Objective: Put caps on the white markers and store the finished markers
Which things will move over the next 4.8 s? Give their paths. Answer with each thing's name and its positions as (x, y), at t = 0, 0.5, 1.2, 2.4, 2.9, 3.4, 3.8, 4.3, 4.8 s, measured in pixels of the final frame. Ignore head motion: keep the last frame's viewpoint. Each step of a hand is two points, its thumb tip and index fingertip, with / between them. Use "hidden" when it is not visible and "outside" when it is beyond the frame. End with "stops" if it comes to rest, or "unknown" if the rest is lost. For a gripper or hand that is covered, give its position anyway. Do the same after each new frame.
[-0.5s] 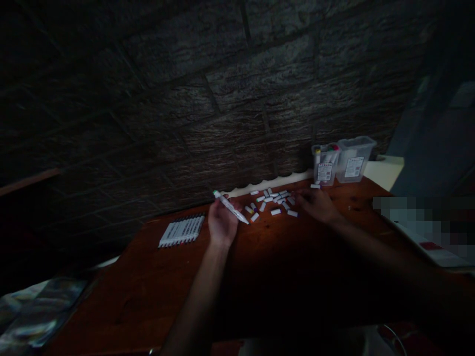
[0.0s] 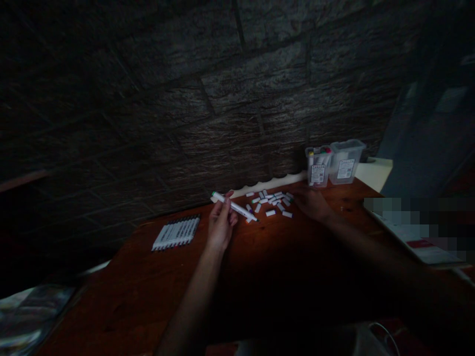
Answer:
white marker with green end: (234, 207) (242, 212) (244, 204) (229, 198) (237, 199) (256, 192) (244, 204) (249, 208) (249, 204)
left hand: (231, 200)/(233, 195) (243, 208)/(242, 206) (246, 208)/(246, 203) (237, 202)/(239, 205) (242, 204)/(243, 206) (257, 199)/(256, 197) (259, 214)/(255, 204) (264, 220)/(261, 210) (254, 210)/(259, 212)
right hand: (296, 197)/(288, 194) (291, 203)/(287, 205) (291, 205)/(287, 203) (291, 203)/(287, 204) (291, 203)/(288, 203) (292, 203)/(289, 201) (274, 209)/(271, 204) (271, 217)/(267, 215) (279, 202)/(279, 203)

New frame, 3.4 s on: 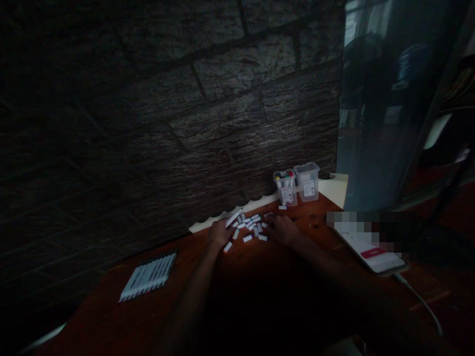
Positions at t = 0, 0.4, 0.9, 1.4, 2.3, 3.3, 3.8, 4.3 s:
white marker with green end: (233, 219) (218, 235) (222, 240) (222, 236) (231, 243) (214, 254) (214, 246) (222, 239)
left hand: (235, 226)/(233, 224) (233, 245)/(231, 234) (237, 251)/(235, 239) (226, 243)/(233, 242) (231, 247)/(235, 237) (222, 247)/(225, 255) (218, 244)/(223, 250) (226, 243)/(227, 233)
right hand: (266, 226)/(265, 224) (247, 238)/(246, 231) (243, 247)/(242, 244) (250, 231)/(252, 230) (250, 233)/(247, 225) (255, 227)/(256, 228) stops

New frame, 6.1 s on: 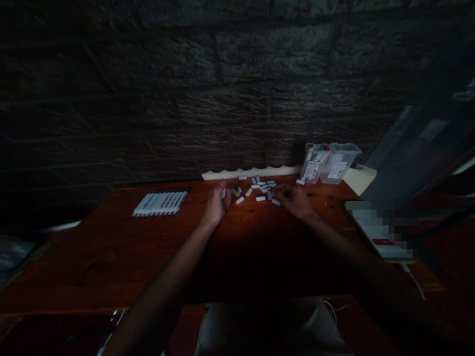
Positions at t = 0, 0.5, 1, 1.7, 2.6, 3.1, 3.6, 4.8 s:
white marker with green end: (223, 194) (225, 184) (231, 184) hidden (232, 185) (236, 187) (234, 185) hidden
left hand: (220, 179)/(224, 202) (223, 179)/(230, 191) (236, 184)/(237, 181) unknown

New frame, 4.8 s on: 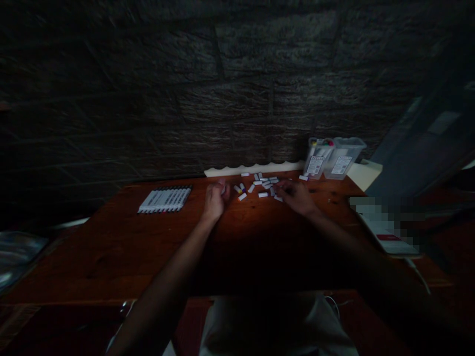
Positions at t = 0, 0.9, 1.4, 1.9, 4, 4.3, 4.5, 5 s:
white marker with green end: hidden (255, 194) (256, 193) (261, 189) (303, 182) (302, 182) (304, 185) hidden
left hand: (221, 178)/(224, 197) (254, 200)/(257, 194) (253, 199)/(257, 191) (255, 198)/(260, 191) (249, 191)/(253, 188) stops
right hand: (276, 188)/(274, 190) (271, 193)/(265, 189) (274, 187)/(271, 187) (272, 188)/(272, 188) (299, 167)/(294, 171) (320, 161)/(299, 179) (319, 159)/(308, 183) unknown

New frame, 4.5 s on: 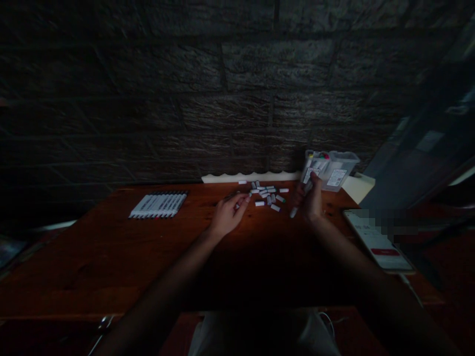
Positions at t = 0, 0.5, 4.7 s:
white marker with green end: (301, 196) hidden (299, 183)

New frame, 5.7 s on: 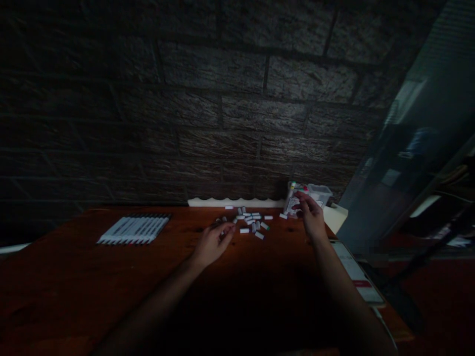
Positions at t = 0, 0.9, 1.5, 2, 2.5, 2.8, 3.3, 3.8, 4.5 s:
white marker with gray end: hidden hidden hidden (208, 221) (213, 213) (210, 218) (209, 220) (210, 220) (215, 216)
left hand: (233, 230)/(236, 227) (177, 224)/(172, 222) (174, 224)/(171, 222) (209, 222)/(208, 217) (213, 215)/(216, 207) (212, 219)/(212, 211) (211, 220)/(208, 214) (210, 223)/(209, 213) (217, 220)/(216, 212)
right hand: (301, 198)/(296, 193) (269, 219)/(270, 228) (268, 220)/(269, 229) (260, 234)/(260, 234) (259, 239)/(258, 239) (258, 239)/(257, 240) (258, 239)/(256, 240) (258, 240)/(257, 239) (265, 225)/(263, 228)

